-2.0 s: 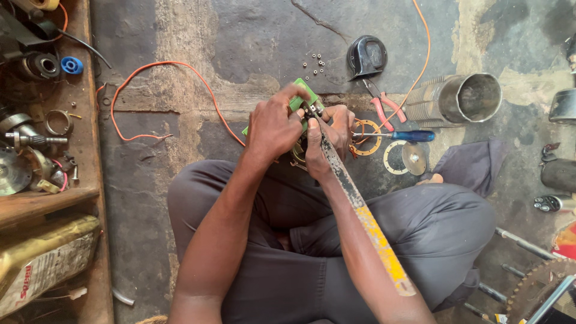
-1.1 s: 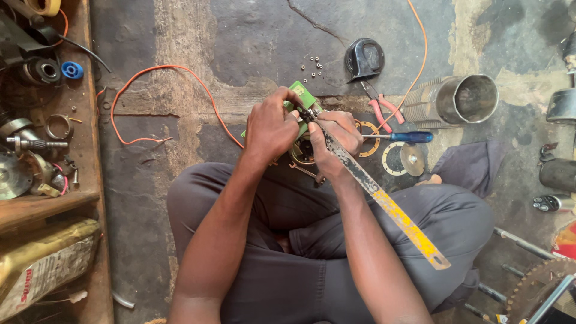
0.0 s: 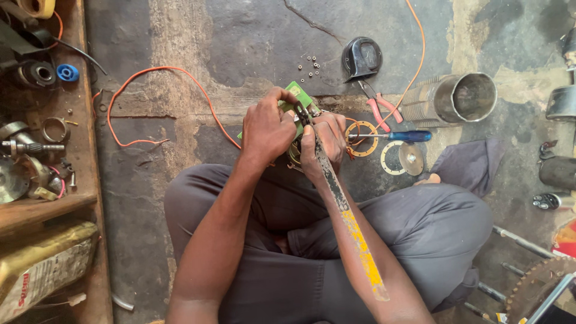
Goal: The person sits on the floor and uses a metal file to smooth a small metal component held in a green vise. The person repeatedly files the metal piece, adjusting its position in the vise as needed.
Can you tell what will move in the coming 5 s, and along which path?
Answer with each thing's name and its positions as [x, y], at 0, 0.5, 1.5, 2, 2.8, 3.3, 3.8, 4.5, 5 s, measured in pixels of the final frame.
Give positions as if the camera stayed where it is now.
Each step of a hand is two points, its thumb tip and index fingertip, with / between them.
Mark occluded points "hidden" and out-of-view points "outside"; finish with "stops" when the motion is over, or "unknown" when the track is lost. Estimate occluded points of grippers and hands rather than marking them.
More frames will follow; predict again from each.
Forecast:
yellow and black hacksaw blade: [343, 203] [331, 203] [326, 206] [327, 202] [335, 207] [346, 203] [341, 200] stops
small silver metal strip: [294, 114] [297, 117] [299, 116] [301, 108] [306, 112] [304, 113] [301, 112] stops
left hand: [286, 113]/[291, 99] [288, 114]/[285, 98] [290, 112]/[282, 95] [291, 106]/[283, 91] [297, 107]/[289, 92] [294, 109]/[289, 99] stops

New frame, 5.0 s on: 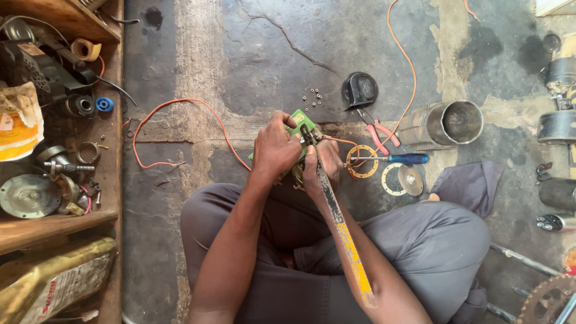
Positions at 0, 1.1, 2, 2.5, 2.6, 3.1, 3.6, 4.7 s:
yellow and black hacksaw blade: [337, 216] [329, 217] [328, 223] [326, 222] [327, 220] [339, 217] [339, 220] [336, 223]

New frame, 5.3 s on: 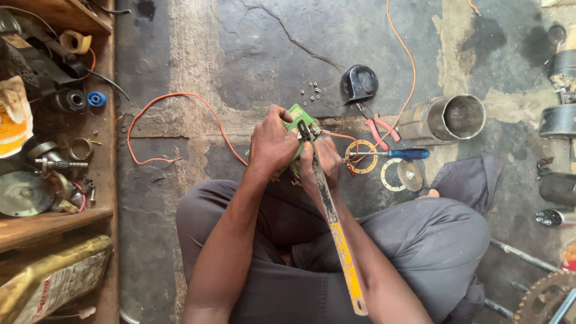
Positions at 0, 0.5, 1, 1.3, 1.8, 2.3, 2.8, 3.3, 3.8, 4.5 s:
yellow and black hacksaw blade: [332, 218] [329, 221] [325, 216] [324, 219] [325, 232] [323, 218] [322, 229] [324, 228] [328, 217] [324, 230]

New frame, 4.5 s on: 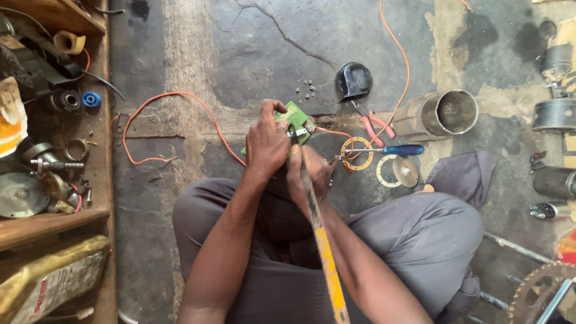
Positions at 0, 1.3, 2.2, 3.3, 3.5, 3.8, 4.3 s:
yellow and black hacksaw blade: [319, 227] [330, 218] [338, 214] [318, 223] [323, 224] [333, 223] [330, 220]
left hand: [285, 120]/[279, 105] [283, 125]/[276, 106] [284, 127]/[280, 110] [290, 127]/[283, 114] [286, 123]/[279, 111] [291, 128]/[290, 115] [297, 124]/[295, 119]
right hand: [297, 144]/[296, 157] [300, 144]/[294, 154] [313, 140]/[307, 155] [303, 150]/[303, 162] [304, 151]/[307, 162] [315, 149]/[319, 153] [314, 147]/[312, 160]

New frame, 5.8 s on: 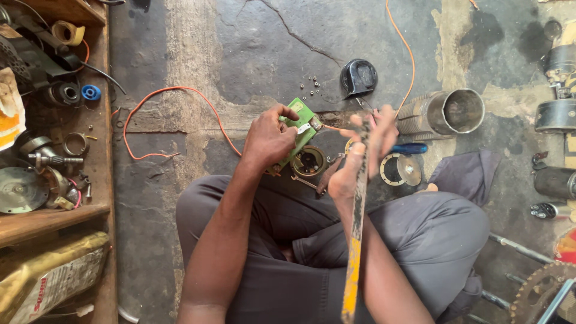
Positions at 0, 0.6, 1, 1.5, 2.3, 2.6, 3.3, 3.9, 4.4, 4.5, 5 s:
yellow and black hacksaw blade: [357, 225] [435, 127] [359, 85] [416, 171] [361, 230] [343, 208] [318, 208] [319, 206] [317, 205] [317, 203] [319, 211]
left hand: [291, 131]/[293, 120] [293, 127]/[294, 118] [287, 126]/[292, 114] [284, 127]/[289, 112] [282, 122]/[277, 103] [283, 121]/[274, 101] [283, 117]/[271, 96] stops
right hand: [362, 145]/[380, 109] [333, 146]/[340, 124] [344, 127]/[331, 139] [331, 134]/[338, 122] [315, 157]/[313, 141] [318, 153]/[314, 134] [309, 153]/[310, 134] [306, 157]/[309, 134] stops

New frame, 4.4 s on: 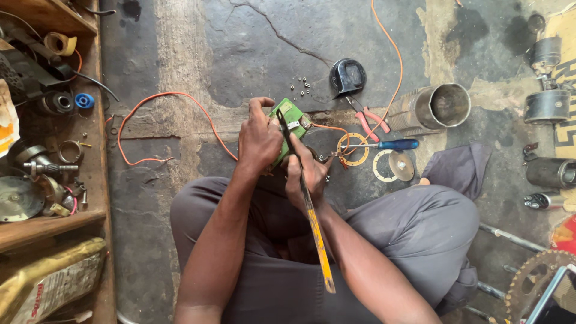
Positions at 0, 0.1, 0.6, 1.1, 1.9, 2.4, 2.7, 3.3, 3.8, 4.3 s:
yellow and black hacksaw blade: [309, 203] [308, 201] [311, 210] [319, 197] [305, 205] [319, 199] [322, 202] [311, 203] [316, 208] [329, 206]
right hand: [292, 156]/[295, 132] [293, 155]/[295, 133] [294, 158]/[296, 134] [299, 153]/[300, 131] [290, 161]/[297, 138] [300, 156]/[300, 132] [301, 156]/[300, 132] [293, 156]/[296, 136] [298, 158]/[299, 136] [306, 154]/[304, 135]

